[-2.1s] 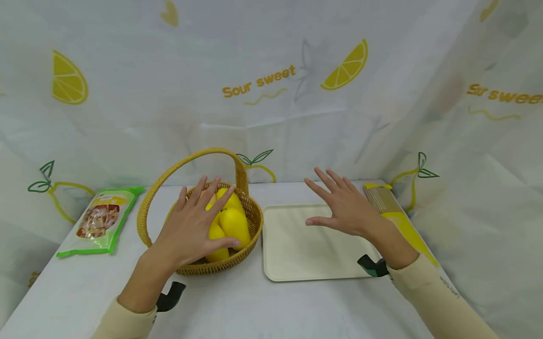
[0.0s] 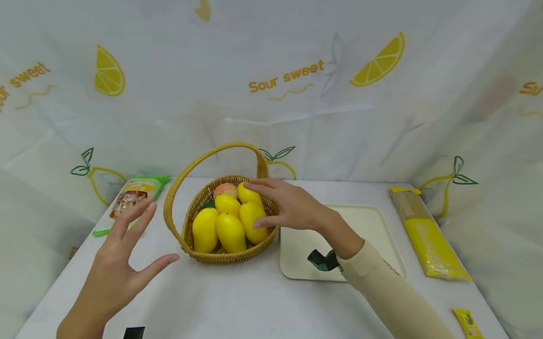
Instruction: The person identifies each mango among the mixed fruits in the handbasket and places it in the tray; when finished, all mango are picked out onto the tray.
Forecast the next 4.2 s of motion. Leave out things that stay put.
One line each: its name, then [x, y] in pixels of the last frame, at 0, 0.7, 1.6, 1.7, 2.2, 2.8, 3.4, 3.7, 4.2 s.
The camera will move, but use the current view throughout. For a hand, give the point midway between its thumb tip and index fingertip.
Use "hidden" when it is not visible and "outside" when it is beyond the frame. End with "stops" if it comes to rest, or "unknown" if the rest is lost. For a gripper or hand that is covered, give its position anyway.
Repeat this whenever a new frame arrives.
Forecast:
yellow mango: [253, 222] [253, 222] [254, 222] [254, 221] [254, 221] [253, 222] [255, 216] [256, 214] [267, 205]
right hand: [256, 206] [245, 218] [252, 214] [251, 214] [250, 218] [251, 218] [253, 208] [255, 204] [267, 194]

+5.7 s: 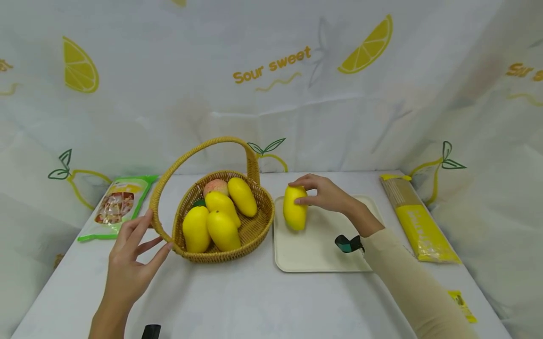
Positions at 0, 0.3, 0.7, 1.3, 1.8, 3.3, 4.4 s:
right hand: [298, 195] [297, 202] [296, 202] [295, 200] [295, 200] [286, 187] [240, 206]

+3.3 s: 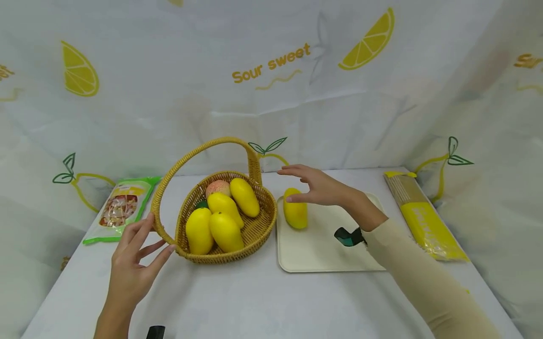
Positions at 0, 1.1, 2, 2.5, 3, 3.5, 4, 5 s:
yellow mango: [226, 232] [226, 232] [226, 232] [226, 232] [225, 232] [228, 231] [228, 231] [239, 213]
right hand: [288, 186] [242, 206] [222, 222] [220, 226] [220, 231] [225, 234] [226, 233] [238, 204]

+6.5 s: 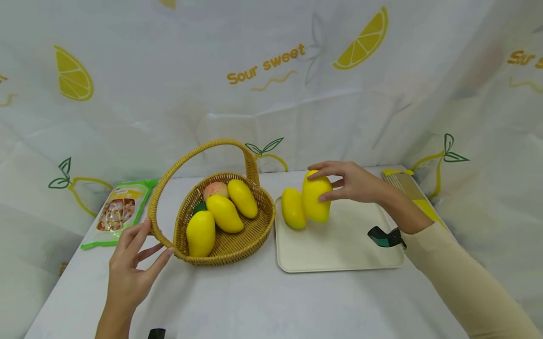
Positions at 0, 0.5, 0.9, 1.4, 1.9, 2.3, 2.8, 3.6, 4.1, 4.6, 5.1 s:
right hand: [320, 191] [324, 195] [325, 199] [322, 200] [321, 198] [323, 196] [324, 196] [325, 194] [325, 187] [311, 180] [287, 186]

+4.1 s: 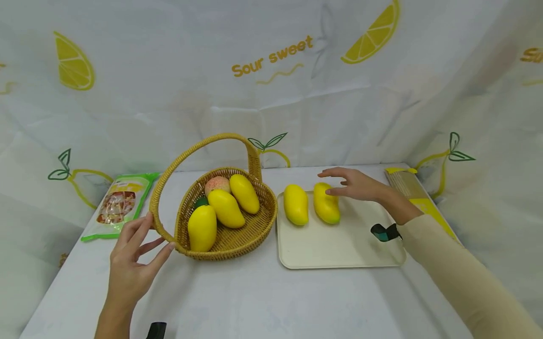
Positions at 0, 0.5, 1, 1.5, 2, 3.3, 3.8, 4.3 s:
yellow mango: [244, 194] [244, 194] [244, 194] [244, 194] [244, 194] [245, 194] [246, 200] [251, 208]
right hand: [329, 185] [315, 177] [291, 183] [266, 189] [255, 188] [240, 187] [242, 194] [241, 201]

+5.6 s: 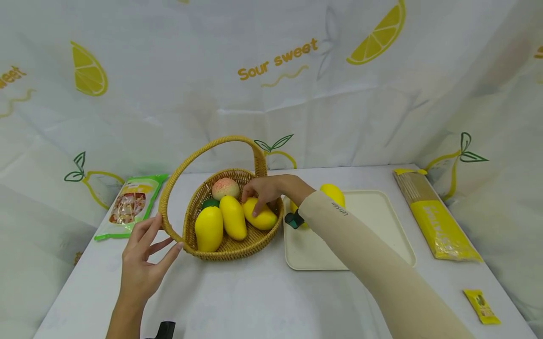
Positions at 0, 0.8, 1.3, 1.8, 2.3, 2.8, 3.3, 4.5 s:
yellow mango: [260, 214] [260, 207] [268, 201] [280, 196] [299, 187] [329, 178] [352, 174] [361, 198]
right hand: [253, 209] [255, 202] [265, 197] [278, 189] [301, 179] [333, 169] [359, 165] [366, 189]

